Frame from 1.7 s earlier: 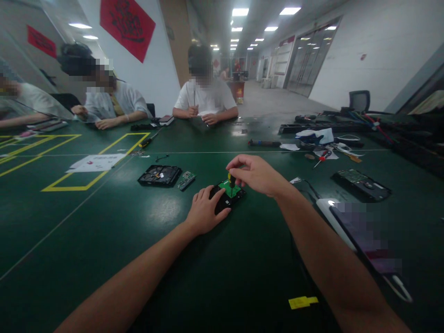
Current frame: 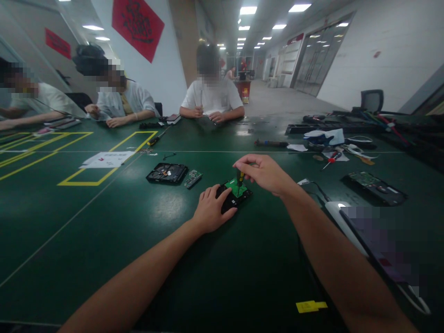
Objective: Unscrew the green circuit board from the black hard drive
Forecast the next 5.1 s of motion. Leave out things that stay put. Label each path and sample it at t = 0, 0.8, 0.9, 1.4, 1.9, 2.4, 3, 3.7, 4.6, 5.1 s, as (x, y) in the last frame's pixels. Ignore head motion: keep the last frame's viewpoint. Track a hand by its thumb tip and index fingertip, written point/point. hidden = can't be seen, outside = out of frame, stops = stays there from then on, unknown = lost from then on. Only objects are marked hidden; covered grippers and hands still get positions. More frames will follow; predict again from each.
black hard drive with green circuit board: (234, 193) (234, 193) (234, 193) (234, 193) (234, 193) (234, 193) (232, 193) (233, 194) (241, 202) (243, 202)
yellow and black screwdriver: (241, 177) (243, 171) (244, 170) (247, 172) (257, 159) (258, 156) (266, 169) (264, 180) (278, 205) (266, 201)
left hand: (234, 208)/(231, 188) (234, 208)/(231, 188) (234, 208)/(231, 189) (234, 209)/(231, 188) (234, 209)/(232, 187) (233, 210)/(237, 196) (233, 210)/(236, 193) (232, 209)/(227, 188) (240, 221)/(236, 187) (239, 219)/(244, 195)
right hand: (236, 165)/(234, 169) (239, 167)/(236, 168) (238, 170)/(236, 168) (245, 176)/(239, 171) (246, 159)/(247, 160) (247, 154)/(246, 154) (260, 170)/(257, 170) (258, 180)/(257, 181) (260, 195)/(261, 198) (255, 201)/(255, 203)

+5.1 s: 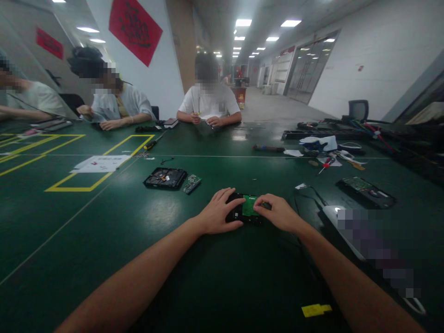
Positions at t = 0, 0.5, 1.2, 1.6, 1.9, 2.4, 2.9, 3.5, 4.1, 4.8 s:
yellow and black screwdriver: (267, 206) (265, 209) (267, 209) (264, 210) (264, 209) (267, 206) (281, 187) (274, 185) (272, 184) (269, 186)
right hand: (256, 207)/(256, 208) (254, 209)/(254, 212) (256, 208)/(256, 209) (254, 210)/(254, 212) (254, 210)/(253, 212) (258, 207)/(257, 208) (279, 184)/(281, 172) (270, 193)/(275, 173) (266, 193)/(277, 174) (265, 194)/(275, 175)

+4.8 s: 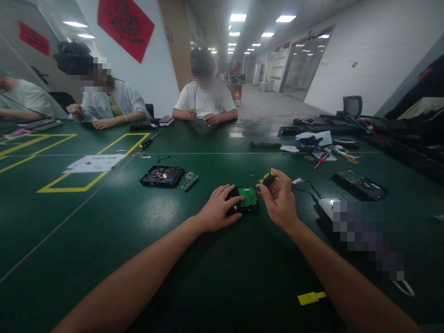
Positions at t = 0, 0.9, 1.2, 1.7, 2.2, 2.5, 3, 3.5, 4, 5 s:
right hand: (262, 189)/(272, 169) (259, 189)/(266, 170) (259, 188)/(264, 171) (260, 187)/(267, 170) (262, 185)/(269, 167) (259, 184)/(264, 169) (263, 179)/(262, 167) (259, 187)/(261, 169) (258, 187)/(265, 170) (258, 186)/(264, 171)

